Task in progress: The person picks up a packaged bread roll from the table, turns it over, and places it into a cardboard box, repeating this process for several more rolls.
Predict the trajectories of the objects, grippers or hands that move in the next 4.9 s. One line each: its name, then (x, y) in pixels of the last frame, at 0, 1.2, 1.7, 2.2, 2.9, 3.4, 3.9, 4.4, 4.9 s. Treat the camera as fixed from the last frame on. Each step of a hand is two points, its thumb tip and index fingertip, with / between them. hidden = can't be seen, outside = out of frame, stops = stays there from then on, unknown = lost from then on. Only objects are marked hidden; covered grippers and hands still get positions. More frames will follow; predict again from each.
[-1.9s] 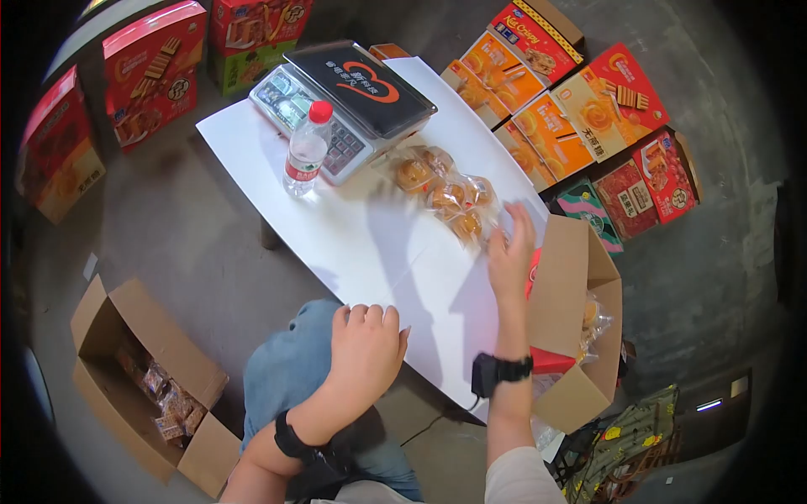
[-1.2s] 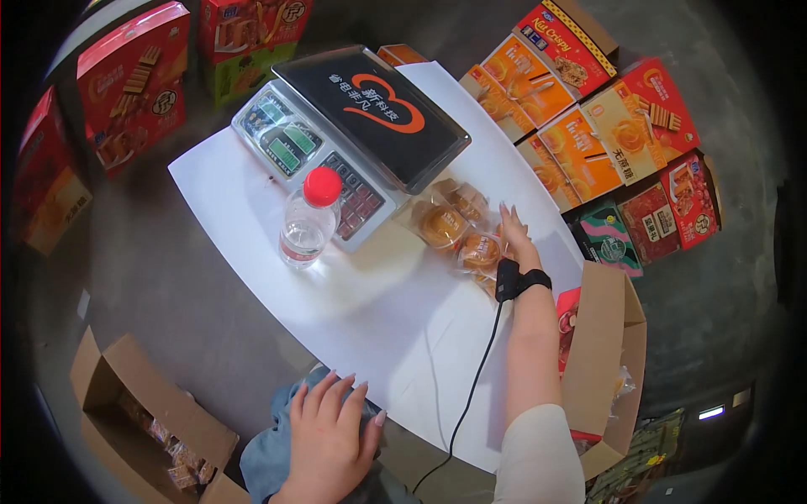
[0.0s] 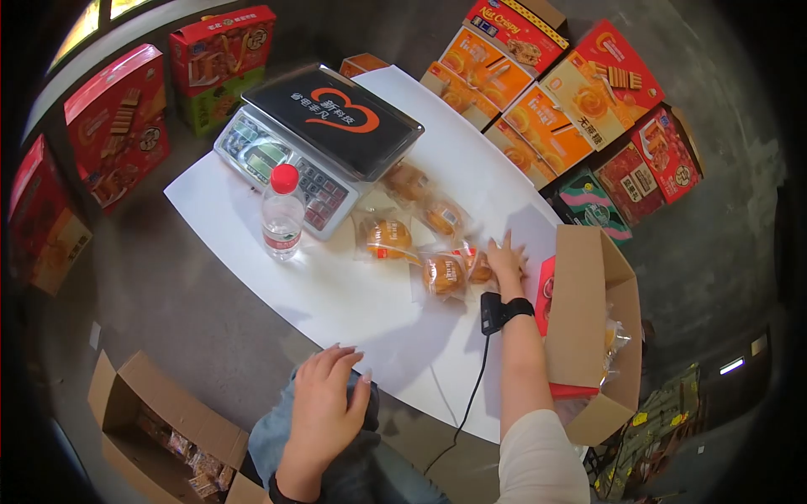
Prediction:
packaged bread roll: (406, 180) (412, 218) (505, 290) outside hidden outside outside outside outside
left hand: (363, 379)/(359, 359) (371, 386)/(366, 365) (401, 476)/(441, 489) unknown
right hand: (496, 241)/(512, 235) (421, 228)/(435, 201) (493, 250)/(499, 230) (567, 376)/(518, 346) (588, 414)/(549, 382) unknown

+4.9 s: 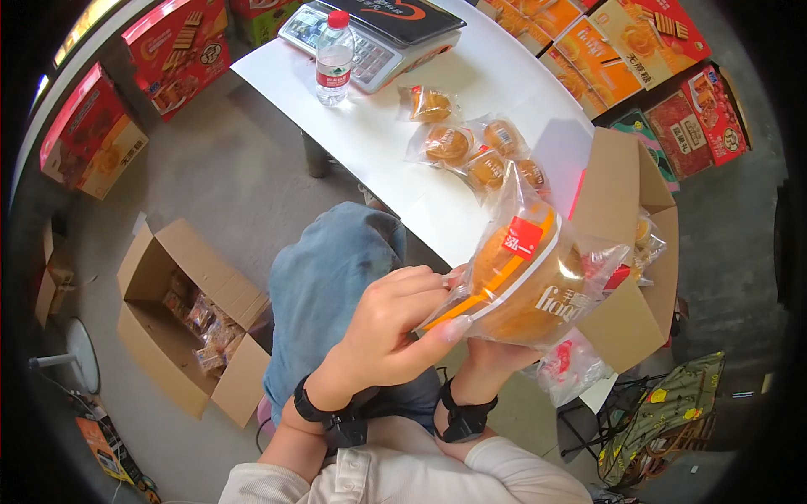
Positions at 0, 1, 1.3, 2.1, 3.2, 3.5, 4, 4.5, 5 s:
packaged bread roll: (528, 278) (517, 279) (482, 280) (460, 280) (459, 276) (642, 260) hidden hidden hidden
packaged bread roll: (487, 169) (487, 169) (487, 169) (487, 169) (487, 169) (487, 169) (487, 169) (487, 169) (496, 182)
left hand: (460, 325)/(452, 315) (412, 309)/(417, 303) (401, 285)/(404, 262) (384, 260)/(397, 267) (382, 251)/(402, 253) (351, 226)/(379, 224) (322, 206)/(348, 203) (328, 199)/(353, 198) (321, 195)/(345, 190)
right hand: (519, 305)/(543, 273) (558, 305)/(540, 260) (554, 309)/(530, 259) (533, 294)/(498, 244) (533, 286)/(502, 241) (651, 320)/(637, 282) (648, 298)/(646, 277) (498, 197)/(512, 204) (496, 213)/(498, 220)

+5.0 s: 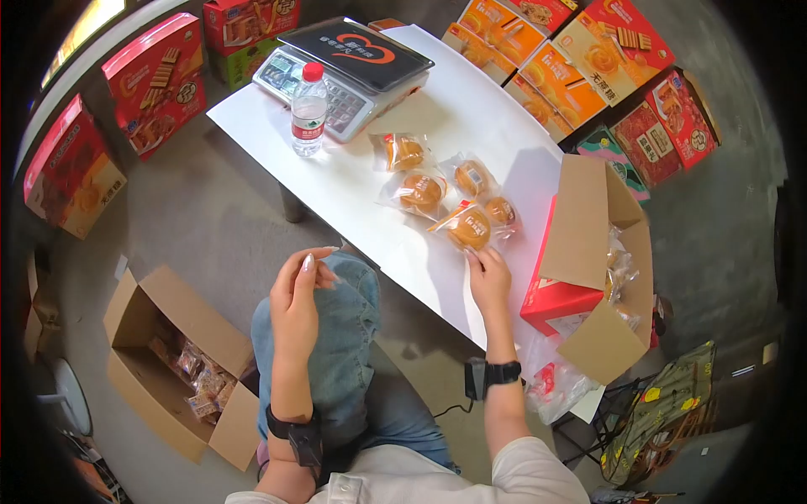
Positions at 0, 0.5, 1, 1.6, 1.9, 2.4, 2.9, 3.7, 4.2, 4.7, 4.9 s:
packaged bread roll: (469, 227) (474, 303) (470, 337) (483, 340) (458, 337) (490, 361) (486, 365) (482, 362) (481, 363) (466, 351) (462, 348)
left hand: (309, 260)/(330, 252) (425, 363)/(385, 269) (434, 392)/(366, 274) (437, 392)/(366, 273) (407, 384)/(343, 273) (407, 402)/(336, 280) (405, 395)/(361, 280) (402, 384)/(379, 283) (401, 382)/(375, 281) (404, 375)/(375, 277) (404, 375)/(372, 278)
right hand: (471, 255)/(474, 261) (467, 341)/(489, 340) (463, 369)/(486, 365) (453, 383)/(479, 379) (467, 402)/(495, 378) (465, 417)/(540, 296) (460, 430)/(547, 294) (458, 441)/(533, 287) (449, 439)/(528, 287) (433, 418)/(509, 283) (431, 411)/(503, 283)

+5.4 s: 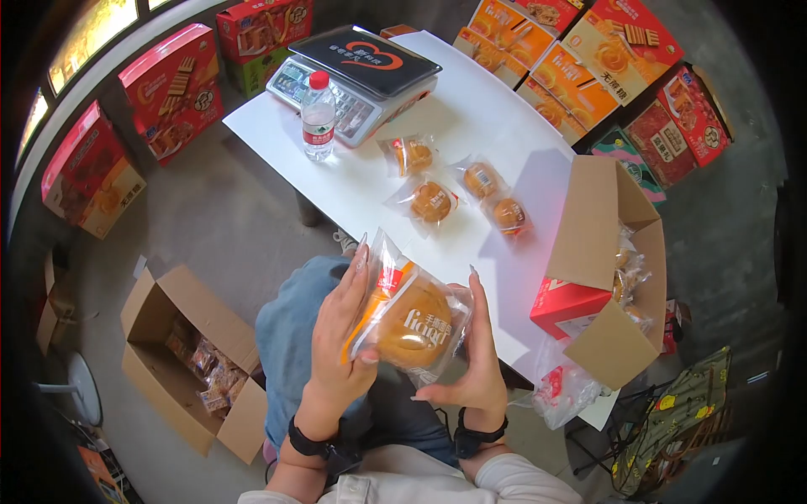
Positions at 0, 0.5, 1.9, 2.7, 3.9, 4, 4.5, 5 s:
packaged bread roll: (411, 320) (426, 322) (482, 343) hidden hidden hidden hidden hidden
packaged bread roll: (430, 202) (430, 202) (430, 202) (430, 202) (454, 224) (453, 228) (457, 238) (377, 285)
left hand: (375, 349)/(355, 264) (329, 367)/(385, 271) (410, 419)/(391, 278) (300, 279)/(288, 262) (293, 274)/(296, 254) (294, 276)/(297, 255) (305, 280)/(309, 261) (359, 319)/(342, 274)
right hand: (412, 396)/(474, 275) (433, 377)/(486, 273) (488, 392)/(560, 292) (520, 277)/(527, 270) (453, 277)/(457, 280) (452, 282)/(455, 283) (447, 293)/(458, 297) (372, 362)/(394, 351)

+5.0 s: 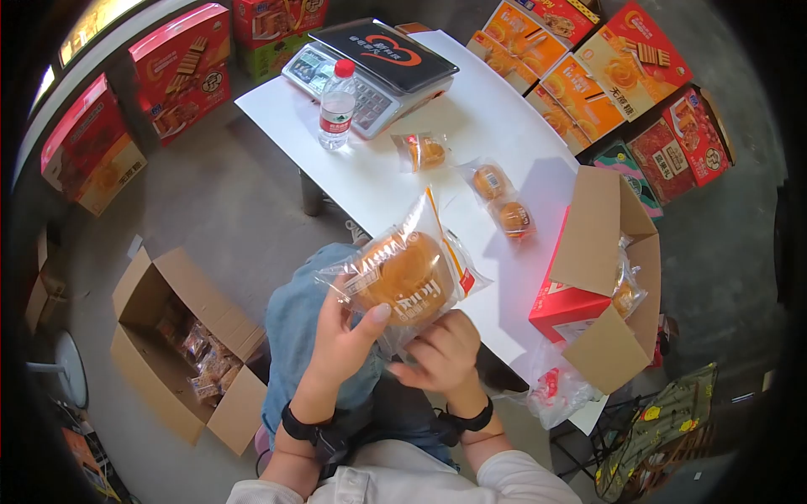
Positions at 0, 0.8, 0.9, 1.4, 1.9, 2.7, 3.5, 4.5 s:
packaged bread roll: (403, 276) (401, 293) (400, 296) (407, 298) (425, 300) (443, 317) (497, 379) (632, 291)
left hand: (384, 309)/(364, 263) (374, 328)/(364, 270) (373, 330)/(367, 272) (379, 324)/(371, 274) (391, 310)/(393, 274) (405, 318)/(410, 288) (454, 420)/(457, 396) (425, 323)/(442, 326)
right hand: (393, 352)/(414, 343) (491, 362)/(488, 344) (497, 364)/(495, 347) (524, 353)/(517, 354) (505, 359)/(512, 332) (470, 374)/(505, 303) (514, 296)/(473, 328) (645, 325)/(642, 313)

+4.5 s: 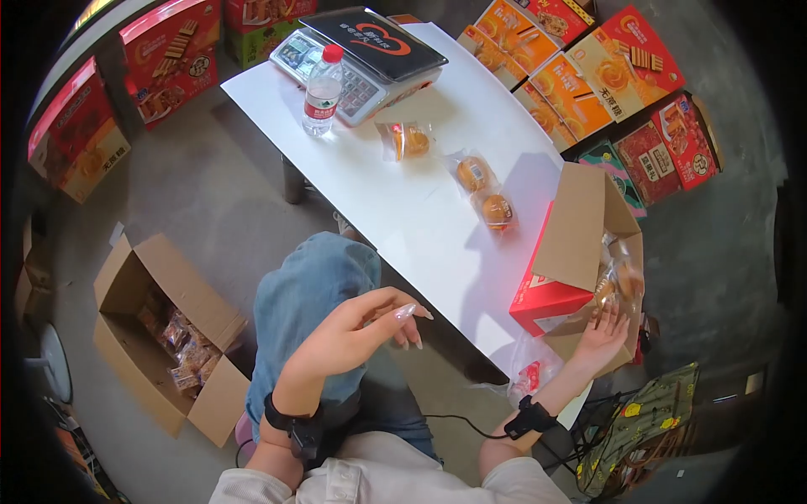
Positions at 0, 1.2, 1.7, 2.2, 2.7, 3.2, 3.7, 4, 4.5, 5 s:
packaged bread roll: (496, 210) (496, 210) (497, 209) (494, 214) (444, 244) (408, 337) (388, 362) (388, 364) (392, 364) (396, 364)
left hand: (406, 311)/(423, 315) outside (315, 299)/(348, 250) (330, 230)/(353, 204) (434, 277)/(401, 216) (401, 272)/(431, 266) (404, 307)/(438, 292) (404, 315)/(441, 298) (406, 315)/(442, 300) (411, 314)/(445, 301)
right hand: (627, 321)/(624, 309) (563, 311)/(581, 296) (483, 224)/(514, 202) (479, 224)/(520, 209) (413, 273)/(502, 236) (506, 343)/(480, 277) (465, 403)/(447, 323) (463, 408)/(449, 335) (458, 412)/(456, 338) (468, 410)/(456, 334)

